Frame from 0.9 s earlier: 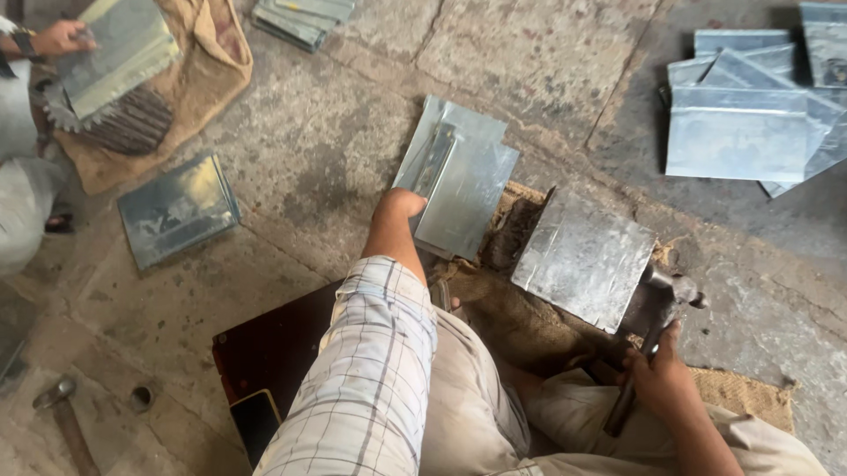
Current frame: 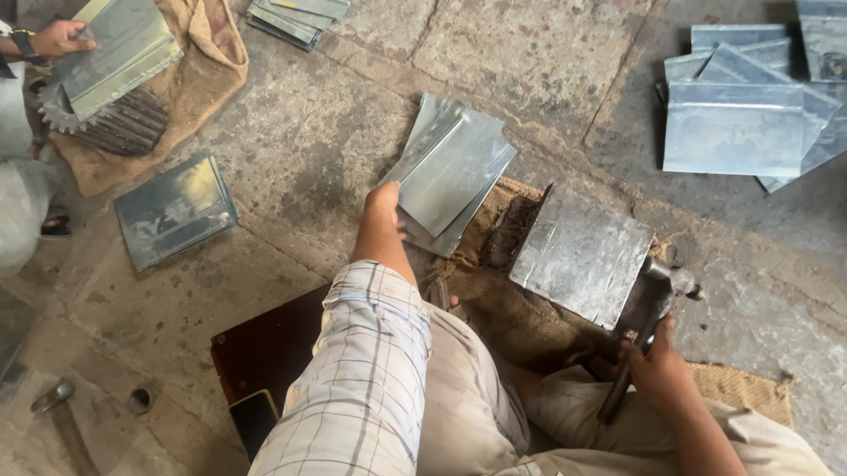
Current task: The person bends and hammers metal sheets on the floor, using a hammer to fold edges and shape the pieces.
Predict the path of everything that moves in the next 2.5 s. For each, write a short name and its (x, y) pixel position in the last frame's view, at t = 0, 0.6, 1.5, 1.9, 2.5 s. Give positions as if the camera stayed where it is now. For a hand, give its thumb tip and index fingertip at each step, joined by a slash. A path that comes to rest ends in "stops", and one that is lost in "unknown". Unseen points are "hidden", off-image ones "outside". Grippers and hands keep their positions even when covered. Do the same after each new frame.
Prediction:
galvanized metal sheet with folded edge: (454, 171) (445, 153) (544, 259) (555, 259) (568, 224)
left hand: (401, 177)/(393, 192) (408, 151)/(396, 151) (581, 175)/(583, 168) (590, 194)/(578, 140) (551, 228)/(540, 209)
right hand: (627, 344)/(674, 315) (632, 345)/(678, 314) (611, 334)/(667, 298) (627, 331)/(638, 305) (634, 322)/(634, 313)

